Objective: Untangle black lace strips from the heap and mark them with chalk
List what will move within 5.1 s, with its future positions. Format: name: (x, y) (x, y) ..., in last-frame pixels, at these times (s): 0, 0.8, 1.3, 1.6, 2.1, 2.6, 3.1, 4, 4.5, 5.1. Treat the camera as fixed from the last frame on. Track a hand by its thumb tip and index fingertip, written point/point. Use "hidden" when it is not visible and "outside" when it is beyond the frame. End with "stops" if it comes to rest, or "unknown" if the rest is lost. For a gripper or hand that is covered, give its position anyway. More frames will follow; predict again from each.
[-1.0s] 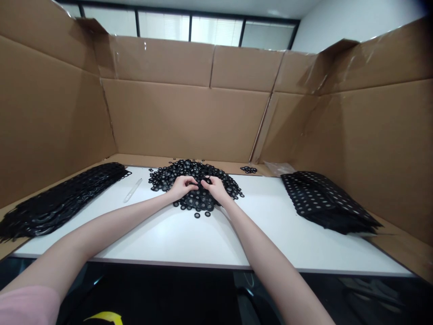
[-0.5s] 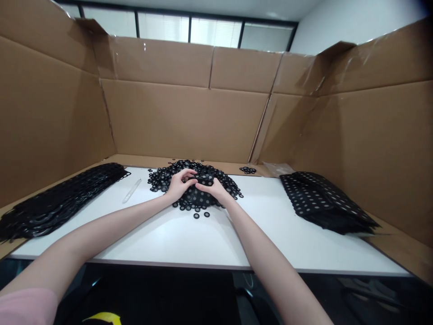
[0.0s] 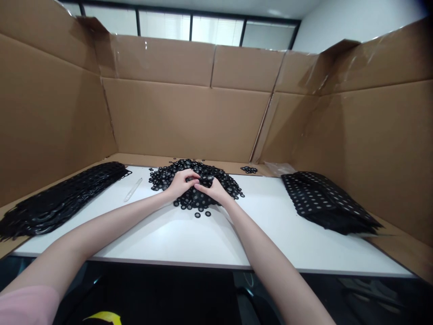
left hand: (198, 181)/(200, 180) (192, 180)/(194, 183) (191, 178)/(192, 181) (191, 177)/(192, 181) (194, 179)/(196, 178) (195, 179)/(196, 178) (195, 175)/(194, 178) (190, 167)/(194, 162) (199, 175)/(201, 179) (197, 173)/(198, 180)
right hand: (196, 185)/(195, 180) (190, 186)/(192, 187) (190, 184)/(193, 189) (189, 186)/(191, 188) (194, 182)/(193, 180) (192, 184)/(190, 179) (190, 185)/(187, 181) (194, 180)/(194, 177) (191, 183)/(191, 182) (187, 187)/(193, 192)

